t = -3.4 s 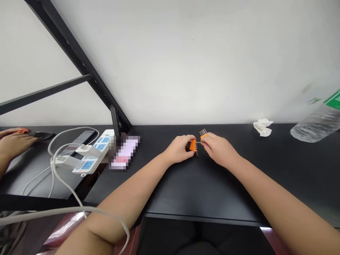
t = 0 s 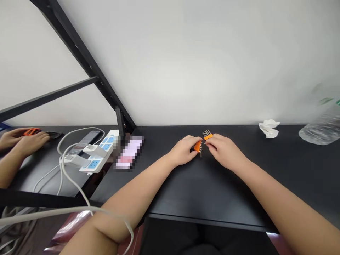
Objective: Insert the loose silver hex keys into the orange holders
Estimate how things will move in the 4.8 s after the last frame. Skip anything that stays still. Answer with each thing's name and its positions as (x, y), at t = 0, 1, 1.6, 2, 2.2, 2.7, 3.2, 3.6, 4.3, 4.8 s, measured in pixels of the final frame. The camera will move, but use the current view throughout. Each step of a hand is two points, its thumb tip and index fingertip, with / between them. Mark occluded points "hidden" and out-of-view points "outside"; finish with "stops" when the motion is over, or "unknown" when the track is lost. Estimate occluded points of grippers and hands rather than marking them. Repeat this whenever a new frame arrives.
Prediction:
orange hex key holder: (198, 147) (200, 149) (201, 144) (202, 147) (196, 144) (185, 137) stops
orange hex key holder: (208, 137) (208, 137) (208, 137) (208, 137) (208, 137) (208, 139) (199, 145) (202, 145) (202, 146) (202, 148)
bunch of silver hex keys: (207, 132) (207, 132) (207, 132) (207, 132) (207, 132) (208, 135) (203, 147) (204, 147) (206, 146) (207, 149)
left hand: (196, 151)/(204, 141) (198, 153)/(205, 144) (200, 150)/(205, 135) (200, 152)/(207, 138) (197, 149)/(201, 137) (187, 140)/(186, 131) (199, 149)/(200, 140) (202, 144)/(202, 139) (204, 153)/(201, 146) (205, 155)/(203, 145)
right hand: (209, 145)/(207, 148) (209, 145)/(202, 145) (204, 141)/(203, 144) (203, 142)/(206, 148) (209, 139)/(210, 143) (211, 142)/(209, 141) (203, 145)/(204, 146) (201, 138)/(203, 147) stops

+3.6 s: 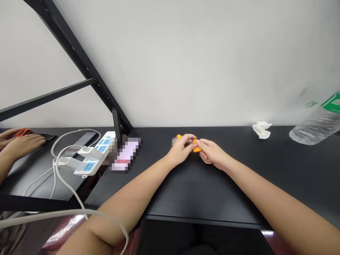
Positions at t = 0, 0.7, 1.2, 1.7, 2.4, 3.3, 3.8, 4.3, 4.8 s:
bunch of silver hex keys: (199, 148) (202, 147) (202, 150) (206, 146) hidden (212, 152) (212, 154) stops
left hand: (197, 145)/(198, 140) (200, 153)/(196, 147) (201, 156)/(199, 146) (195, 154)/(194, 146) (195, 151)/(194, 141) stops
right hand: (197, 139)/(199, 148) (200, 137)/(202, 147) (198, 138)/(201, 148) (210, 132)/(215, 144) (204, 148)/(211, 154) (218, 160)/(218, 160) (218, 160)/(216, 163) (218, 152)/(218, 155) (222, 154)/(225, 158)

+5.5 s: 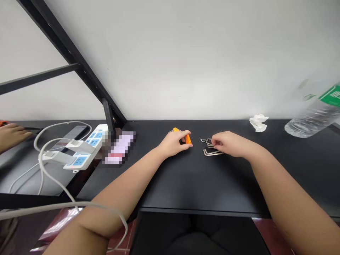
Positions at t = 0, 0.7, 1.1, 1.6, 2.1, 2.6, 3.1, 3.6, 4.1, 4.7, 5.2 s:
right hand: (218, 147)/(218, 149) (213, 157)/(214, 156) (214, 145)/(215, 148) (212, 152)/(214, 153) (212, 147)/(214, 151) (212, 152)/(211, 156) (209, 140)/(205, 142) (215, 145)/(216, 150) (212, 152)/(209, 156) (212, 158)/(212, 162) (205, 146)/(204, 147)

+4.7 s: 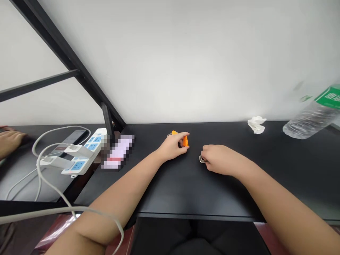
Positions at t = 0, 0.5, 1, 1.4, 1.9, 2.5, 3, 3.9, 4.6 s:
large silver hex key: hidden (201, 140) (193, 146) (193, 147) (191, 150) (189, 149) (190, 152) (191, 155) (190, 151)
silver hex key: hidden (204, 161) (204, 161) (204, 161) (204, 161) (199, 152) (195, 145) (194, 150) hidden
left hand: (188, 147)/(190, 136) (190, 148)/(190, 139) (191, 151)/(193, 141) (191, 150)/(192, 139) (189, 151)/(193, 142) (189, 148)/(191, 137) (189, 152)/(194, 140) (191, 153)/(195, 141) (191, 150)/(193, 137)
right hand: (211, 161)/(211, 164) (203, 148)/(202, 149) (199, 143)/(196, 144) (199, 146)/(190, 147) (190, 148)/(189, 144) (204, 162)/(205, 165) (199, 145)/(200, 144) (199, 148)/(195, 150) (203, 146)/(196, 144)

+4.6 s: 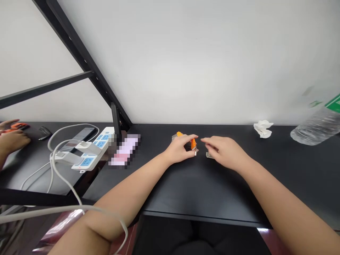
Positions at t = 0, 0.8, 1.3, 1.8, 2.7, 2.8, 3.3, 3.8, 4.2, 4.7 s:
thin silver hex key: hidden hidden hidden hidden hidden hidden (207, 163) (205, 152) (203, 142) (201, 141)
right hand: (209, 148)/(202, 146) (213, 154)/(213, 157) (204, 146)/(202, 145) (206, 147)/(200, 149) (204, 148)/(207, 151) (210, 153)/(212, 155) (214, 159)/(215, 162) (213, 166)/(213, 169) (207, 143)/(203, 140) (207, 143)/(202, 142)

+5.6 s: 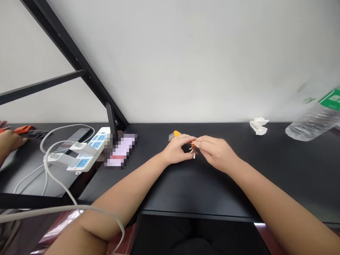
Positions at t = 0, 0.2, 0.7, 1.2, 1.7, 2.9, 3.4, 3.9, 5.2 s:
thin silver hex key: hidden hidden hidden hidden hidden (200, 150) (197, 139) (197, 141) (194, 143)
left hand: (193, 153)/(199, 144) (193, 153)/(199, 144) (194, 149)/(197, 138) (194, 150)/(196, 138) (195, 150)/(197, 137) (193, 147)/(195, 133) (195, 153)/(200, 138) (195, 154)/(200, 144) (195, 152)/(198, 139)
right hand: (201, 147)/(194, 150) (199, 146)/(195, 149) (200, 146)/(196, 150) (198, 149)/(196, 152) (198, 146)/(191, 144) (208, 153)/(207, 156) (201, 142)/(198, 136) (201, 142)/(198, 138) (199, 145)/(195, 148)

